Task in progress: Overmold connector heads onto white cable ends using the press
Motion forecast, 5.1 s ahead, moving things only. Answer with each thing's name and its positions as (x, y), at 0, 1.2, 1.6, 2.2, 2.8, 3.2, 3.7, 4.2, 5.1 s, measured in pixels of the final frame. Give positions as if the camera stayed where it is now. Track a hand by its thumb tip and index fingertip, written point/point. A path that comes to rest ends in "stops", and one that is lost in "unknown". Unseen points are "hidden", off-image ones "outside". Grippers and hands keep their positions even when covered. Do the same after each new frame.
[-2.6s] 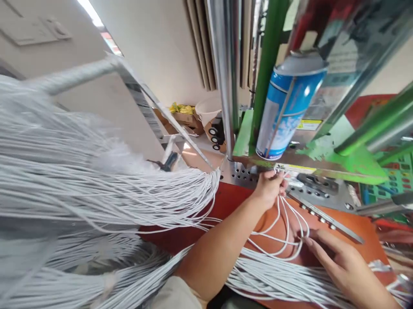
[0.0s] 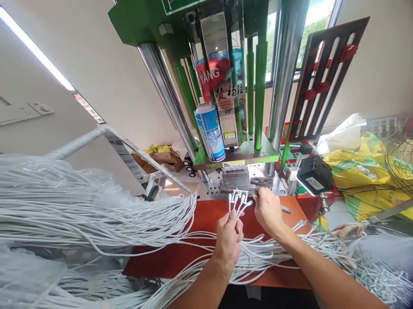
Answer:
bunch of white cables with molded connector heads: (234, 225) (252, 243) (262, 250) (263, 253) (261, 268) (262, 269) (261, 269) (178, 196) hidden
metal jig bar with four pins: (248, 194) (245, 211) stops
left hand: (236, 207)/(243, 215) (252, 230)/(259, 249) (268, 236)/(271, 258) (253, 255)/(265, 256) (257, 273)/(269, 263) (263, 283)/(274, 272) (260, 281)/(269, 270) (190, 199)/(186, 187) (217, 248)/(204, 239)

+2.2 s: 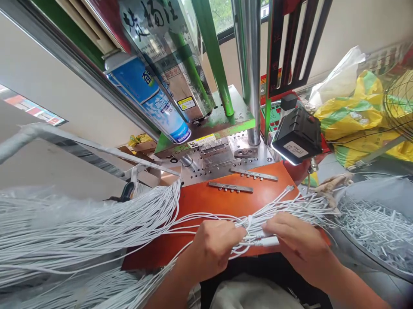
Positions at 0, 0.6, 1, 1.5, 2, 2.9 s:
bunch of white cables with molded connector heads: (244, 236) (242, 252) (242, 254) (242, 254) (129, 199) hidden
left hand: (234, 239)/(247, 238) (236, 260)/(249, 248) (242, 270)/(254, 257) (241, 266)/(249, 255) (148, 198)/(142, 185) (206, 231)/(193, 223)
right hand: (276, 236)/(261, 229) (272, 249)/(261, 239) (265, 226)/(257, 225) (265, 232)/(259, 229) (261, 215)/(259, 211) unknown

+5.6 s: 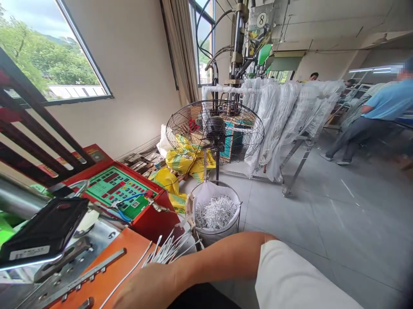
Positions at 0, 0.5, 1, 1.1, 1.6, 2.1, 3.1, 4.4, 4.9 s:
metal jig bar with four pins: (84, 305) outside outside outside (95, 304) (92, 308) stops

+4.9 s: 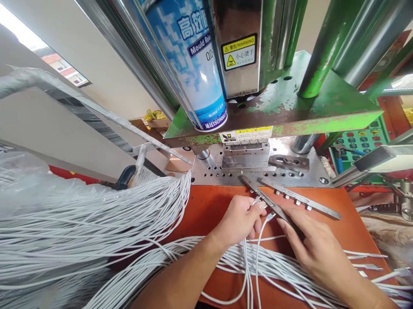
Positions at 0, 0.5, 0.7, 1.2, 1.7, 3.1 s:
left hand: (263, 202)/(265, 216) (262, 204)/(262, 218) (263, 205)/(261, 220) (263, 206)/(261, 219) (269, 205)/(264, 218) (258, 195)/(261, 205)

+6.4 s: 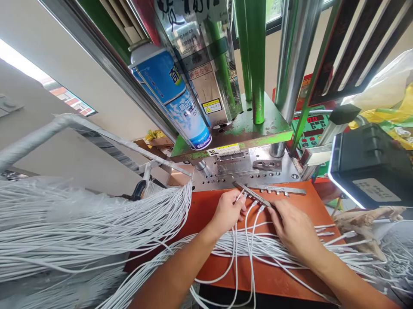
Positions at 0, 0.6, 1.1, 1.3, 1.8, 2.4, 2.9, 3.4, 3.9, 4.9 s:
metal jig bar with four pins: (254, 195) (256, 197) (252, 204) (253, 203) (256, 202) (253, 197) (254, 196) (256, 194) (255, 195) (252, 197)
bunch of white cables with bare plug ends: (244, 245) (249, 247) (251, 256) (253, 262) (248, 269) (246, 255) (246, 255) (244, 248) stops
left hand: (247, 197)/(245, 205) (266, 203)/(259, 213) (262, 211)/(256, 223) (262, 210)/(256, 224) (251, 210)/(248, 218) (258, 210)/(256, 221) (258, 207)/(259, 218) (245, 200)/(243, 207) (257, 209)/(257, 214) (249, 204)/(246, 203)
right hand: (269, 208)/(267, 207) (269, 208)/(268, 210) (267, 215)/(268, 218) (267, 216)/(267, 220) (271, 213)/(265, 209) (269, 214)/(264, 207) (269, 213)/(264, 207) (273, 210)/(267, 203) (271, 211)/(265, 203) (269, 213)/(264, 206)

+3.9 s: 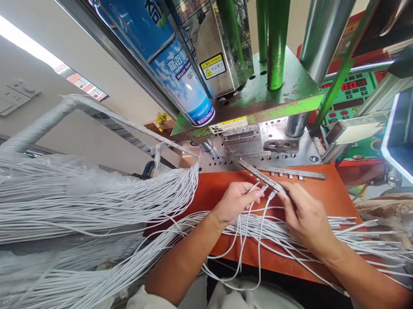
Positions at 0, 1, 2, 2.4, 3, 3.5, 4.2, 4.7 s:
metal jig bar with four pins: (263, 178) (260, 180) (256, 187) (257, 187) (255, 187) (260, 185) (257, 187) (264, 187)
bunch of white cables with bare plug ends: (248, 230) (247, 230) (246, 228) (245, 225) (243, 226) (246, 220) (245, 225) (253, 210)
left hand: (265, 192)/(264, 198) (256, 187)/(254, 186) (253, 193)/(253, 202) (254, 190)/(253, 203) (254, 188)/(253, 202) (248, 185)/(249, 193) (250, 187)/(248, 197) (270, 244)/(263, 210)
right hand: (281, 195)/(275, 187) (279, 197)/(274, 190) (267, 197)/(264, 194) (263, 201)/(256, 188) (262, 202)/(257, 189) (268, 196)/(261, 187) (264, 201)/(257, 190) (281, 198)/(277, 193)

